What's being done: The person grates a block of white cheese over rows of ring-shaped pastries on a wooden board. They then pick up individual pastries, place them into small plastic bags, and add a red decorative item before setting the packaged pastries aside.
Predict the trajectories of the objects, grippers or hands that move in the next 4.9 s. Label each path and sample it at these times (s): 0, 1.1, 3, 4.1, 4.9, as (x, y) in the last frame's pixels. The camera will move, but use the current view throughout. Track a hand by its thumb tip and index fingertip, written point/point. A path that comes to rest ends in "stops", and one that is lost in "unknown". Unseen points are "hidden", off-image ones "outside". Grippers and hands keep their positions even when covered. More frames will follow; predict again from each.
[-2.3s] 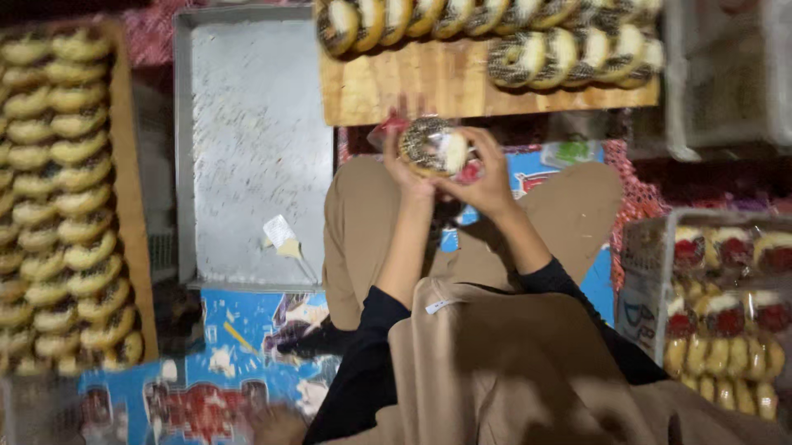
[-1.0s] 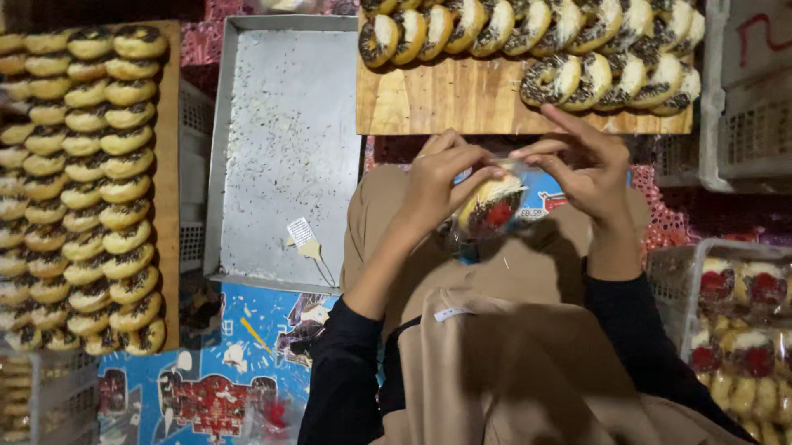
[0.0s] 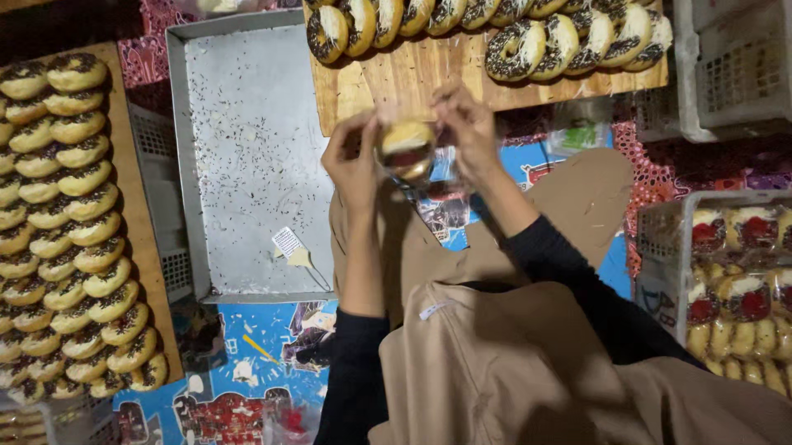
ring pastry with chocolate sprinkles and cheese: (406, 148) (406, 169) (550, 243) hidden hidden
clear plastic bag with red print: (407, 147) (408, 172) (548, 248) hidden hidden
clear plastic bag with red print: hidden hidden hidden (474, 170) (519, 167)
left hand: (377, 133)/(376, 132) (398, 178)/(412, 141) (529, 235)/(546, 221) (397, 211)/(391, 200) (529, 196)/(538, 184)
right hand: (438, 128)/(440, 125) (473, 220)/(472, 209) (565, 276)/(620, 228) (493, 181)/(492, 173) (512, 191)/(509, 167)

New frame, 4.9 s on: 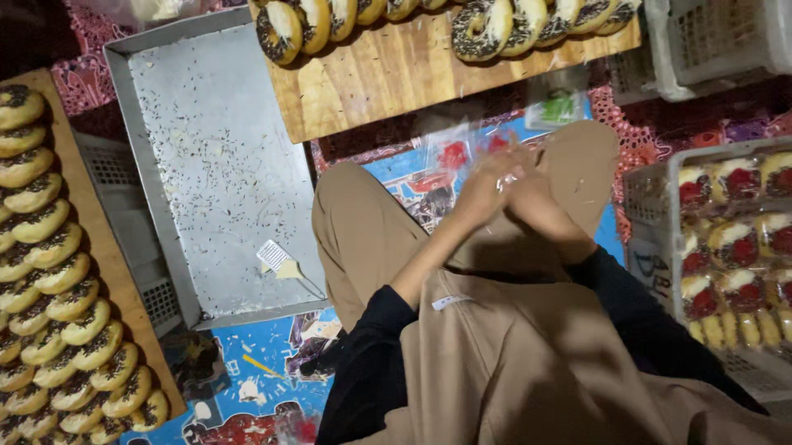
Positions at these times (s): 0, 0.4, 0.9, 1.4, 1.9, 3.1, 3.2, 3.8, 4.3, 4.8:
ring pastry with chocolate sprinkles and cheese: (480, 30) (476, 31) (442, 128) (429, 154) (403, 134) (467, 167) (459, 183) (389, 160) (389, 165) (383, 154)
clear plastic bag with red print: (499, 148) (357, 116) (353, 134) (407, 138) (397, 133) (461, 168) (456, 180) (389, 158) (389, 165) (383, 154)
left hand: (513, 178)/(521, 163) (338, 103)/(339, 100) (329, 137)/(338, 114) (385, 135)/(374, 83) (412, 145)/(421, 116) (450, 185)/(439, 186) (455, 193)/(451, 182) (351, 126)/(355, 128) (366, 162)/(358, 163) (477, 153)/(472, 161)
right hand: (495, 174)/(488, 149) (458, 110)/(475, 17) (437, 160)/(454, 91) (448, 191)/(440, 109) (458, 130)/(449, 107) (478, 196)/(460, 182) (474, 197)/(456, 193) (407, 129)/(414, 135) (440, 127)/(464, 123) (473, 168)/(460, 148)

